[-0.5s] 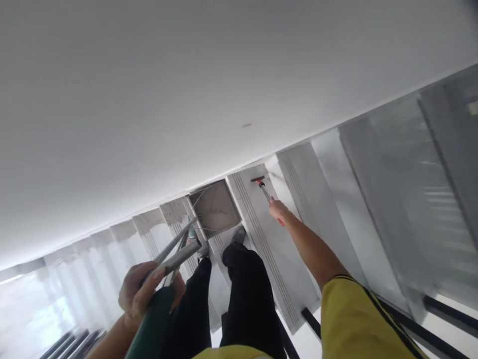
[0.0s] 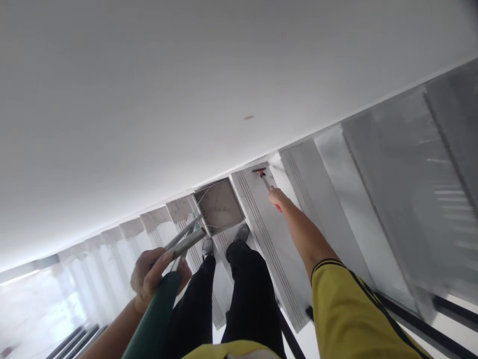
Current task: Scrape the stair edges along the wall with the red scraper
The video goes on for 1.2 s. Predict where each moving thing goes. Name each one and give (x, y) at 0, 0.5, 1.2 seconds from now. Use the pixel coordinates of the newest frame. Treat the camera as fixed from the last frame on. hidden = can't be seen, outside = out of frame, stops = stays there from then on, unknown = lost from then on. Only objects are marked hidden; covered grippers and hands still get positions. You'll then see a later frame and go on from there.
green-handled broom and long-handled dustpan: (188, 239) (184, 243) (179, 246)

